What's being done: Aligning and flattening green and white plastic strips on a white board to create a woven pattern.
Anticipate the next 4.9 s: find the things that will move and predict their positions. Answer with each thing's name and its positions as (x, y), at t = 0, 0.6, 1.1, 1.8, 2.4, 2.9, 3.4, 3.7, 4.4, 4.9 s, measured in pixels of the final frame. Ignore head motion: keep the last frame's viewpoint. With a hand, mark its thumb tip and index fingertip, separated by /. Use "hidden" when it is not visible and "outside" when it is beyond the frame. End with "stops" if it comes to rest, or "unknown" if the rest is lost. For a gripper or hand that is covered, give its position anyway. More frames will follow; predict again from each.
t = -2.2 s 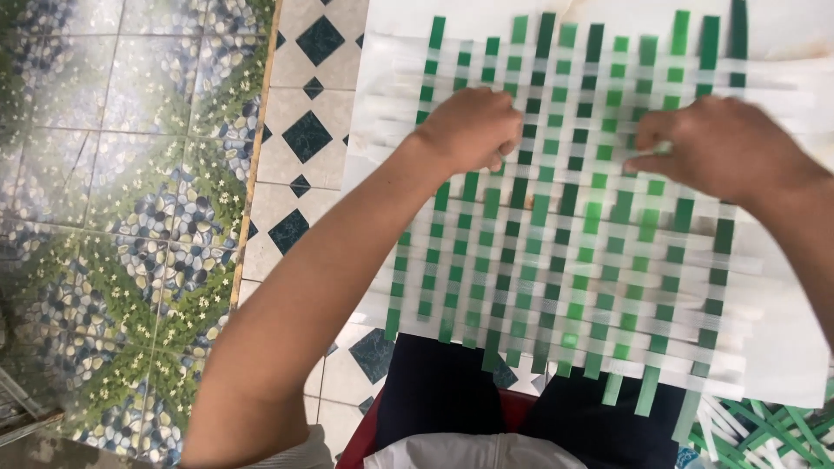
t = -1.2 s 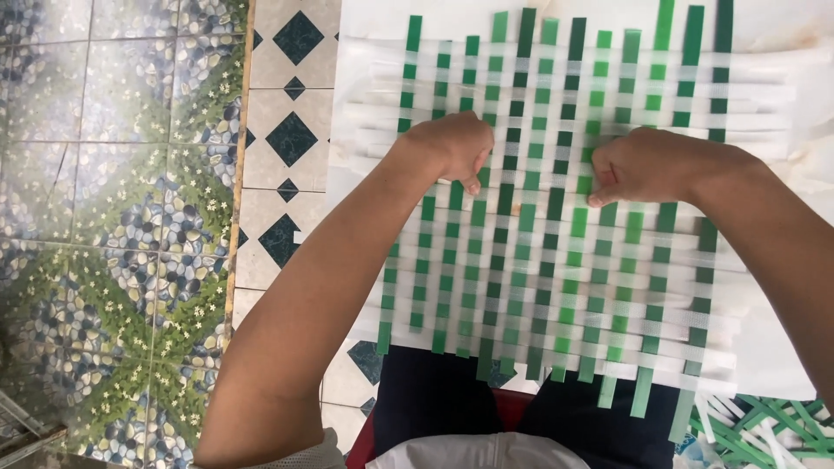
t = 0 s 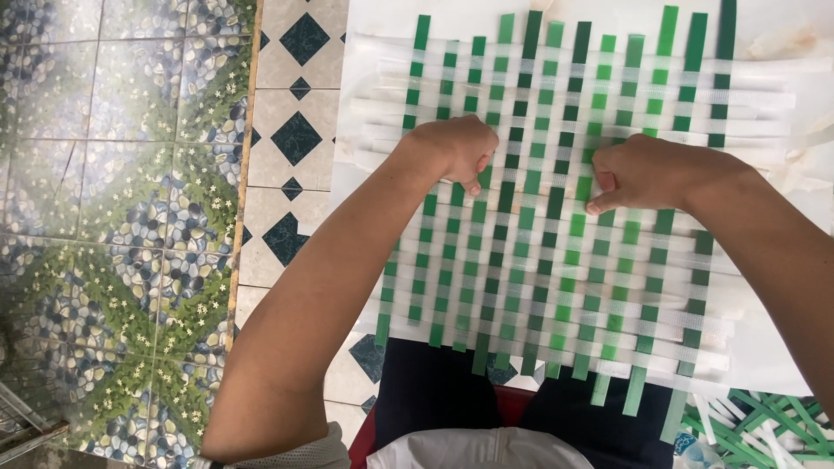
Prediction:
left hand: (471, 197)/(474, 174) (472, 200)/(474, 174) (473, 204)/(467, 175) (477, 196)/(473, 169) (479, 150)/(483, 150) (502, 164)/(490, 145) (504, 168)/(490, 142) (504, 170)/(494, 133) (505, 174)/(495, 126) (506, 178)/(497, 126)
right hand: (589, 211)/(617, 200) (590, 212)/(615, 199) (589, 217)/(611, 194) (592, 208)/(617, 186) (595, 167)/(623, 181) (574, 171)/(615, 177) (564, 172)/(629, 189) (563, 175)/(632, 189) (565, 182)/(632, 182) (565, 185)/(633, 181)

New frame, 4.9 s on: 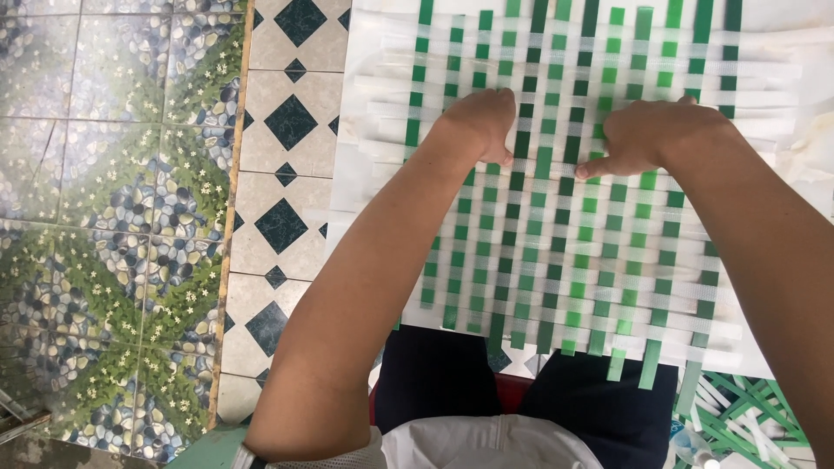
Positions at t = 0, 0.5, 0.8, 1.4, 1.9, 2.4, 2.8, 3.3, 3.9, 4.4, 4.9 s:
woven mat of green and white plastic strips: (566, 186) (565, 182) (566, 184) (566, 176) (556, 179) (555, 171) (552, 174) (556, 176) (555, 180) (564, 176) (573, 178)
left hand: (510, 168)/(501, 114) (509, 174)/(501, 113) (513, 175)/(501, 117) (508, 173)/(499, 96) (502, 155)/(485, 134) (678, 320)/(726, 274) (666, 311)/(703, 266) (675, 323)/(704, 267) (680, 330)/(696, 271) (662, 315)/(661, 296) (370, 160)/(369, 158)
right hand: (570, 176)/(639, 173) (570, 178)/(639, 180) (580, 180)/(640, 151) (596, 173)/(626, 172) (800, 271)/(784, 260) (680, 360)/(718, 316) (663, 350)/(687, 301) (720, 291)/(729, 246) (673, 257)/(669, 214) (646, 247)/(671, 205) (487, 241)/(534, 158)

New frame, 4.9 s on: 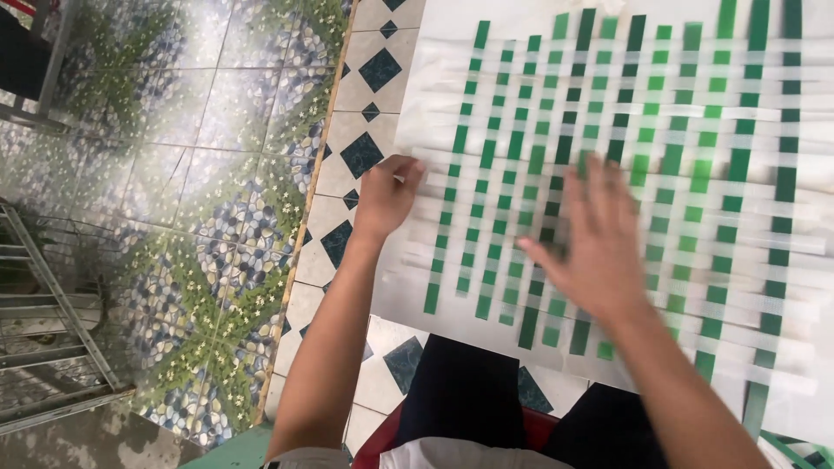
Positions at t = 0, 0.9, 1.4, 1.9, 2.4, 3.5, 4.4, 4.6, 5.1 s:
left hand: (419, 164)/(419, 165) (455, 178)/(446, 181) (453, 175)/(445, 181) (456, 174)/(447, 181) (457, 173)/(447, 182) (569, 217)/(569, 140) (554, 230)/(549, 138) (554, 229)/(547, 143) (550, 230)/(542, 159)
right hand: (517, 234)/(568, 160) (489, 238)/(535, 174) (490, 237)/(536, 173) (492, 239)/(538, 174) (491, 239)/(535, 175) (630, 239)/(662, 139) (631, 260)/(650, 153) (632, 258)/(647, 158) (631, 255)/(646, 164)

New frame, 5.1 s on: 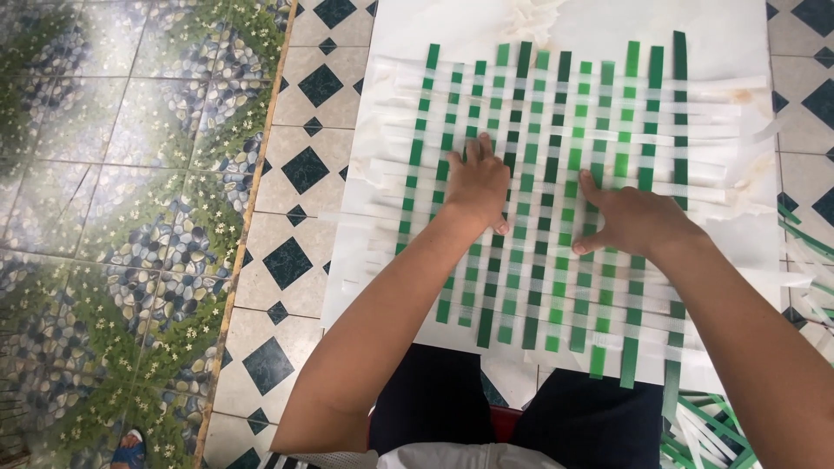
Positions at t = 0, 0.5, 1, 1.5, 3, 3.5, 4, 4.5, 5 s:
woven mat of green and white plastic strips: (546, 201) (549, 202) (550, 201) (550, 199) (552, 201) (558, 196) (512, 189) (549, 206) (547, 210)
left hand: (503, 235)/(491, 171) (504, 236)/(495, 194) (506, 235)/(499, 141) (506, 232)/(499, 147) (510, 235)/(502, 150) (524, 201)/(514, 171) (523, 220)/(515, 147) (509, 234)/(498, 155) (505, 240)/(493, 136)
right hand: (575, 253)/(580, 174) (578, 255)/(584, 183) (572, 262)/(603, 159) (573, 262)/(593, 162) (583, 258)/(589, 159) (563, 227)/(551, 156) (496, 202)/(477, 146) (576, 258)/(580, 171) (578, 266)/(594, 146)

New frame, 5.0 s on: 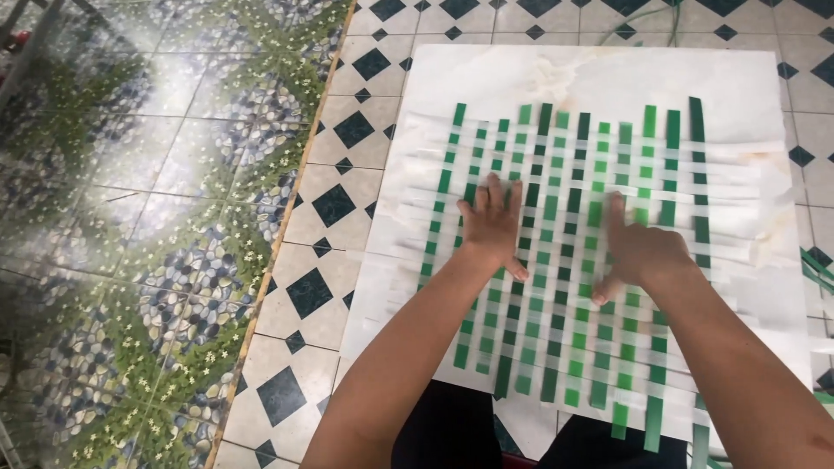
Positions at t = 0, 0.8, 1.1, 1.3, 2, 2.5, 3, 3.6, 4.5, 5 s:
left hand: (525, 281)/(515, 182) (529, 287)/(515, 185) (527, 286)/(514, 186) (527, 286)/(514, 187) (527, 277)/(509, 199) (525, 277)/(511, 206) (523, 279)/(513, 218) (526, 284)/(508, 224) (530, 285)/(517, 187) (525, 278)/(522, 179)
right hand: (599, 311)/(613, 196) (603, 312)/(604, 195) (601, 310)/(603, 196) (601, 309)/(603, 196) (597, 296)/(609, 211) (593, 301)/(608, 217) (592, 304)/(606, 217) (600, 307)/(601, 199) (598, 309)/(608, 202) (600, 309)/(615, 195)

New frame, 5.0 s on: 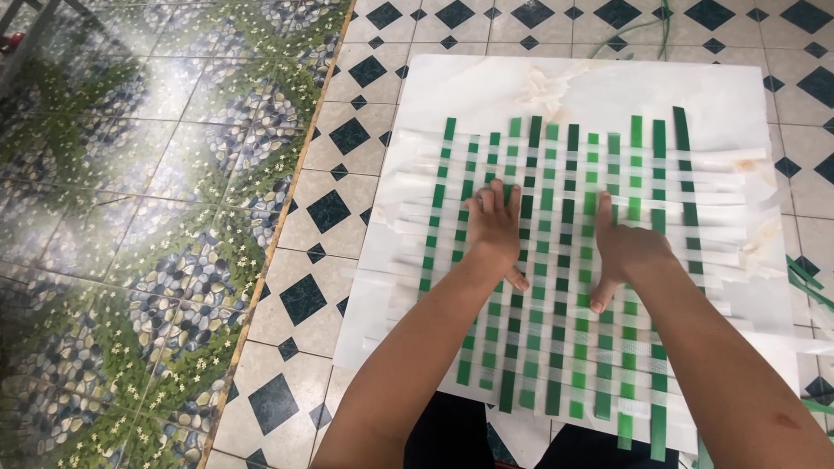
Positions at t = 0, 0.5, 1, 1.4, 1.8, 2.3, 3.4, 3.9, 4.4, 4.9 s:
left hand: (520, 286)/(517, 188) (514, 271)/(521, 187) (515, 281)/(518, 195) (521, 288)/(516, 200) (523, 292)/(515, 204) (512, 288)/(523, 186) (515, 253)/(526, 184) (506, 258)/(524, 185) (509, 259)/(522, 188) (511, 263)/(519, 205)
right hand: (593, 317)/(608, 205) (599, 317)/(604, 206) (594, 318)/(603, 212) (591, 313)/(603, 216) (593, 313)/(603, 220) (594, 320)/(605, 211) (570, 301)/(609, 202) (570, 296)/(607, 203) stops

